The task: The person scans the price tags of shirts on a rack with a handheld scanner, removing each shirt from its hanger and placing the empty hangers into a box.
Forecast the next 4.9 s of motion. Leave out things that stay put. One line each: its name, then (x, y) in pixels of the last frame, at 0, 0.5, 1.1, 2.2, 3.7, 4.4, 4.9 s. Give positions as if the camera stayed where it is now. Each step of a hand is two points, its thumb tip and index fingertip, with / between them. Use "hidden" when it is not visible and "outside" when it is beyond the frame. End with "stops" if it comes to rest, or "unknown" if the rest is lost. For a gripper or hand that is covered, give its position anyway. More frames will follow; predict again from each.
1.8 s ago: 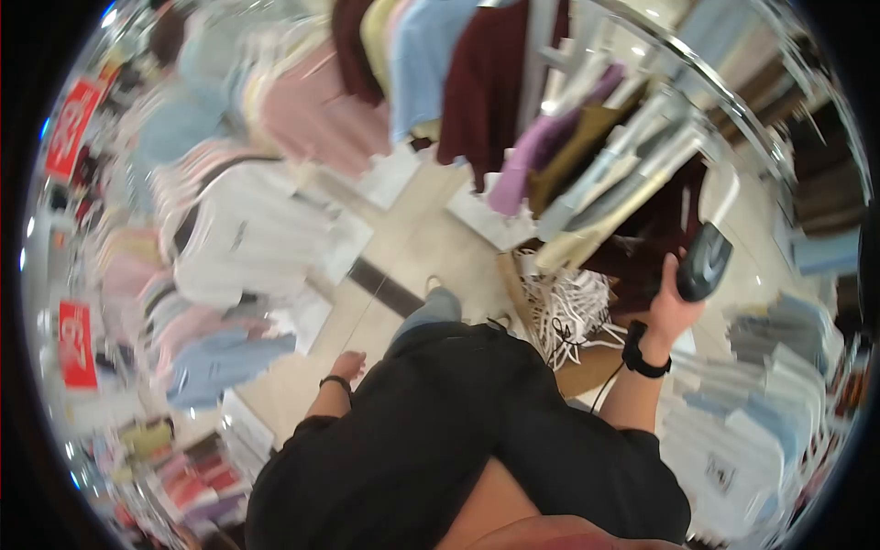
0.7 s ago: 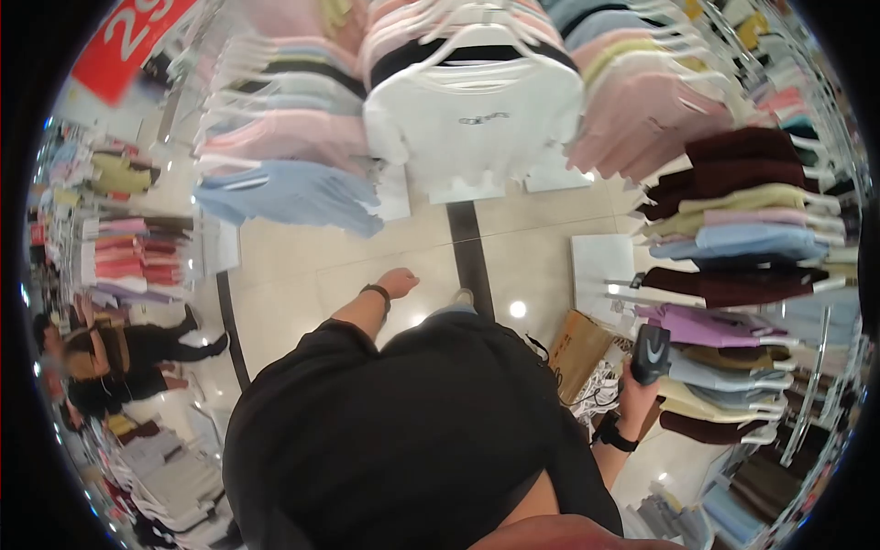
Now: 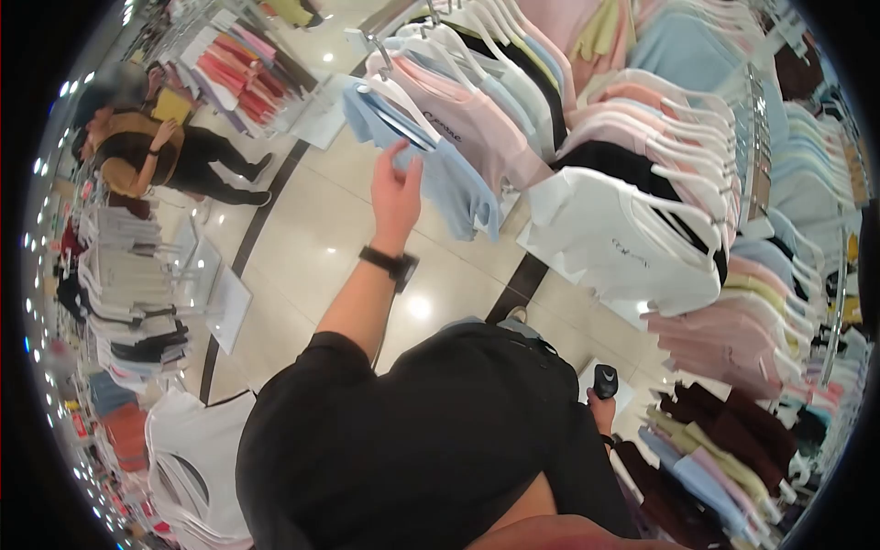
black handheld barcode scanner: (605, 381) (625, 344) (604, 351) (600, 413) (607, 439) (653, 459) (683, 447)
pink T-shirt: (715, 351) (715, 351) (715, 351) (715, 351) (715, 351) (732, 359) (726, 350)
left hand: (419, 163)/(407, 149) (447, 94)/(436, 91) (427, 182)/(422, 176) (558, 309)/(561, 302) outside (767, 349)/(776, 338) (759, 320)/(761, 320)
right hand: (590, 389)/(592, 395) (612, 357)/(615, 361) (589, 362)/(593, 366) (585, 416)/(588, 420) (591, 450)/(601, 443) (640, 461)/(644, 463) (671, 447)/(677, 446)

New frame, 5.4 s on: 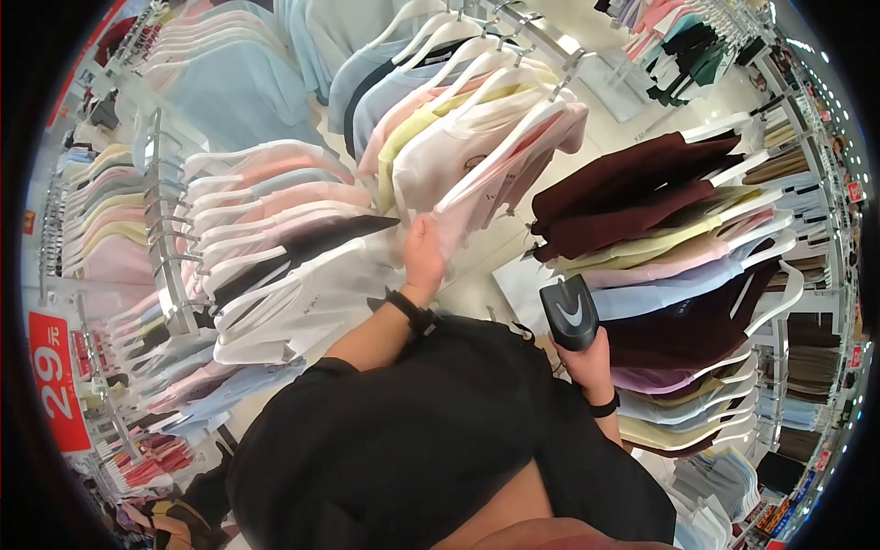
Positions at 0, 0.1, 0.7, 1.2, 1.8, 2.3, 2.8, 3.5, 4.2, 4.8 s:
black handheld barcode scanner: (569, 312) (574, 320) (588, 341) (569, 377) (657, 366) (665, 365) (643, 382) (623, 377) (596, 360) (589, 357)
pink T-shirt: (492, 186) (494, 187) (484, 249) (536, 324) (587, 313) (543, 283) (366, 33) (438, 50) (425, 50) (425, 50)
white printed T-shirt: (437, 154) (437, 154) (437, 154) (437, 154) (437, 154) (437, 154) (437, 154) (437, 154) (485, 161) (453, 183)
left hand: (428, 218)/(444, 217) (435, 220)/(447, 220) (471, 233)/(469, 238) (567, 312)/(569, 330) (517, 378)/(541, 334) (492, 304)/(500, 248) outside (439, 0)/outside (445, 131)/(440, 125) (384, 188)/(395, 190)
right hand: (551, 338)/(561, 325) (552, 344)/(564, 330) (565, 364)/(576, 340) (541, 390)/(532, 349) (600, 398)/(606, 330) (630, 402)/(622, 334) (609, 415)/(610, 358) (592, 400)/(595, 362) (579, 380)/(576, 350) (575, 379)/(580, 354)

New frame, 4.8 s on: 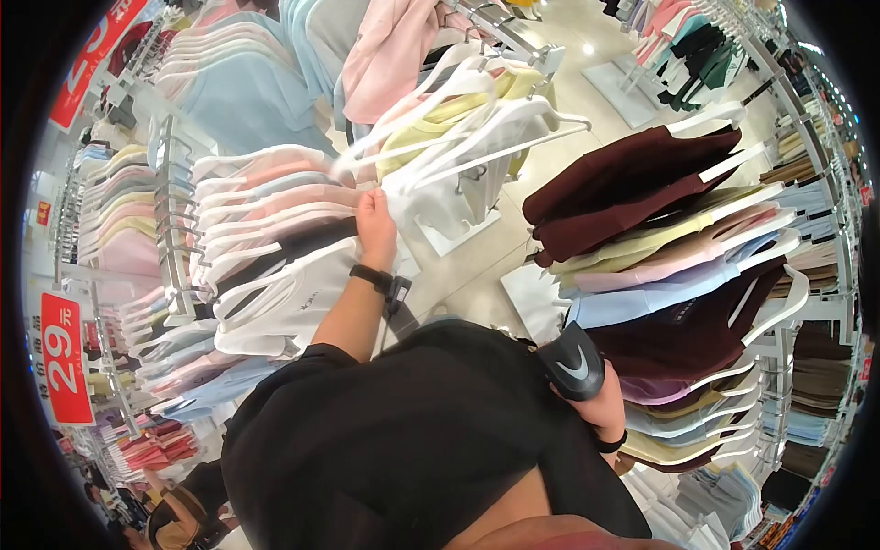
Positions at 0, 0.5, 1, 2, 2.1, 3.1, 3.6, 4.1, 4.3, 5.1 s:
black handheld barcode scanner: (571, 362) (572, 366) (573, 383) (615, 389) (617, 389) (600, 381) (603, 376) (580, 356) stops
white printed T-shirt: (447, 186) (461, 272) (513, 336) (399, 6) outside (351, 90) stops
pale yellow printed T-shirt: (440, 131) (440, 131) (440, 131) (440, 131) (440, 131) (441, 163) (454, 166) (460, 158) (452, 163) (442, 229)
left hand: (377, 190)/(389, 193) (457, 252)/(453, 254) (520, 331)/(548, 310) unknown
right hand: (555, 384)/(561, 358) (547, 390)/(548, 351) (536, 406)/(529, 360) unknown

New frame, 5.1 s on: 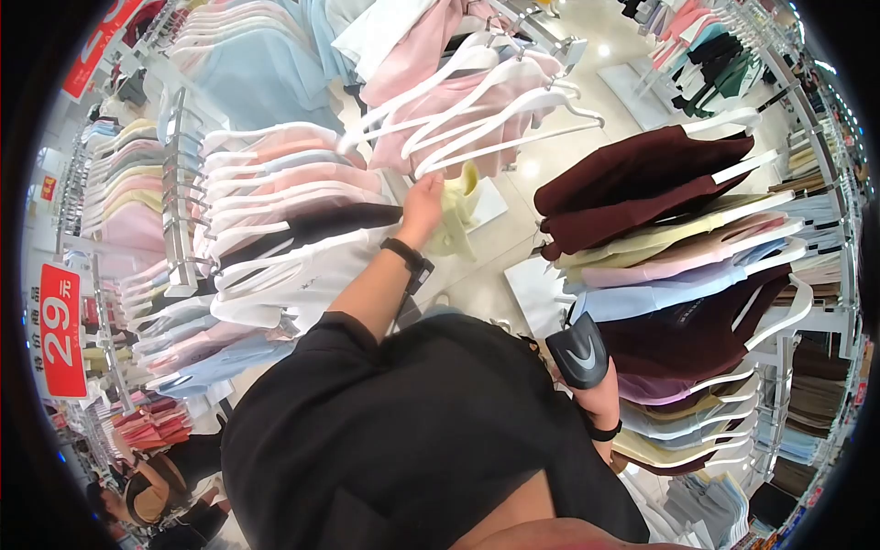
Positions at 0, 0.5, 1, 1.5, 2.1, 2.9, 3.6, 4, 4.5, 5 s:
black handheld barcode scanner: (579, 351) (533, 356) (573, 345) (592, 360) (652, 317) (610, 335) (562, 360) (567, 363) (597, 352) (608, 344)
pale yellow printed T-shirt: (454, 213) (509, 310) (517, 288) (459, 212) (506, 240) (477, 251) (430, 202) (431, 200) (468, 257) (373, 66)
left hand: (438, 178)/(442, 185) (505, 274)/(512, 290) (507, 326)/(528, 271) (423, 180)/(468, 171) (484, 264)/(490, 243) (506, 281)/(511, 256) (467, 230)/(471, 205) (469, 229)/(473, 202) (471, 237)/(476, 208) outside
right hand: (551, 377)/(564, 343) (523, 370)/(514, 325) (540, 384)/(554, 297) (562, 387)/(565, 329) (616, 352)/(608, 302) (569, 366)/(588, 326) (545, 387)/(555, 368) (547, 387)/(558, 367) (564, 376)/(579, 352) (574, 369)/(590, 345)

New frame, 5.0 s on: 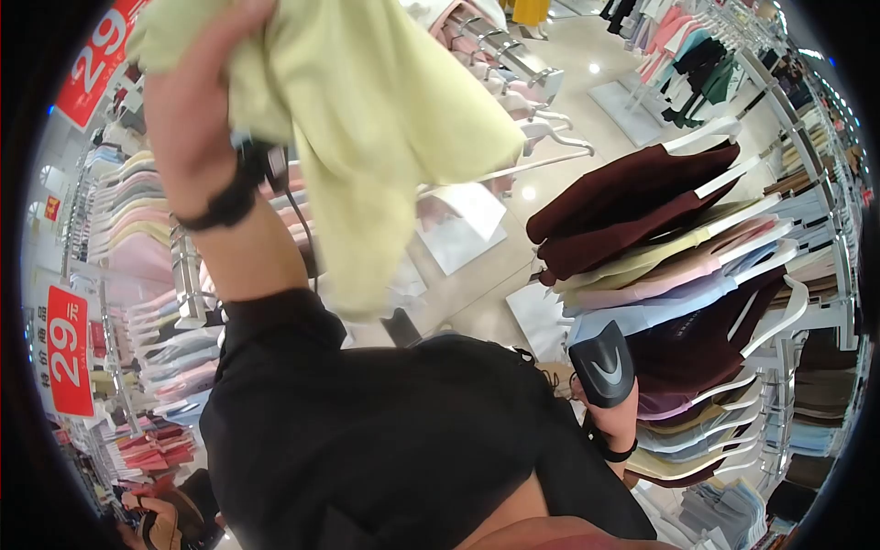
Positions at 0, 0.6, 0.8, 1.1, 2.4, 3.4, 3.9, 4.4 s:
black handheld barcode scanner: (602, 364) (607, 388) (605, 386) (601, 392) (634, 444) (649, 446) (627, 452) (623, 454)
pale yellow printed T-shirt: (360, 117) (427, 57) (424, 44) (428, 46) (428, 30) stops
maroon top: (694, 337) (694, 337) (694, 337) (694, 337) (657, 352) (658, 348) (614, 401) (579, 393)
left hand: (248, 9)/outside outside outside outside (643, 410)/(668, 343) (639, 389)/(639, 382) (650, 423)/(638, 428) (571, 447)/(606, 396)
right hand: (570, 391)/(585, 366) (573, 401)/(595, 379) (577, 403)/(598, 378) (574, 414)/(599, 385) (622, 463)/(636, 435) (635, 461)/(646, 436) (618, 461)/(627, 431) (605, 473)/(603, 441)

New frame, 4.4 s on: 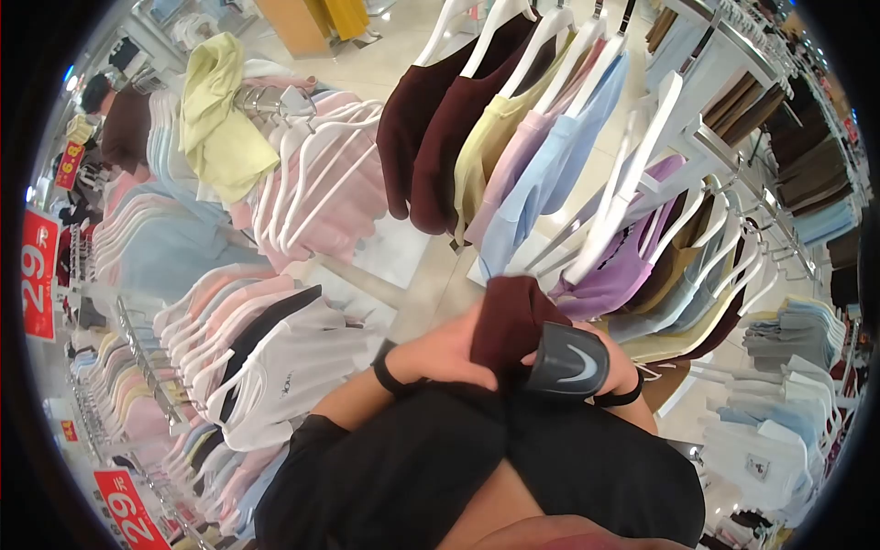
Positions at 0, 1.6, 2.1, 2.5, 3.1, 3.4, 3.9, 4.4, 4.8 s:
black handheld barcode scanner: (568, 362) (691, 426) (683, 407) (633, 383) (611, 367) (611, 366) (612, 360) stops
maroon top: (512, 323) (682, 122) (681, 101) stops
maroon top: (408, 126) (408, 126) (408, 126) (413, 129) (426, 113) (427, 119) (417, 140) (431, 219) (420, 312)
left hand: (500, 382)/(517, 312) outside (506, 3)/outside (423, 74)/(412, 60) (410, 98)/(406, 89) (421, 121)/(409, 107) (407, 155)/(407, 167) (419, 183)/(426, 180) (437, 275)/(427, 278)
right hand: (559, 391)/(536, 359) (665, 454)/(670, 420) (659, 437)/(658, 398) (606, 417)/(603, 376) (579, 399)/(576, 360) (581, 394)/(576, 359) (581, 389)/(577, 354) stops

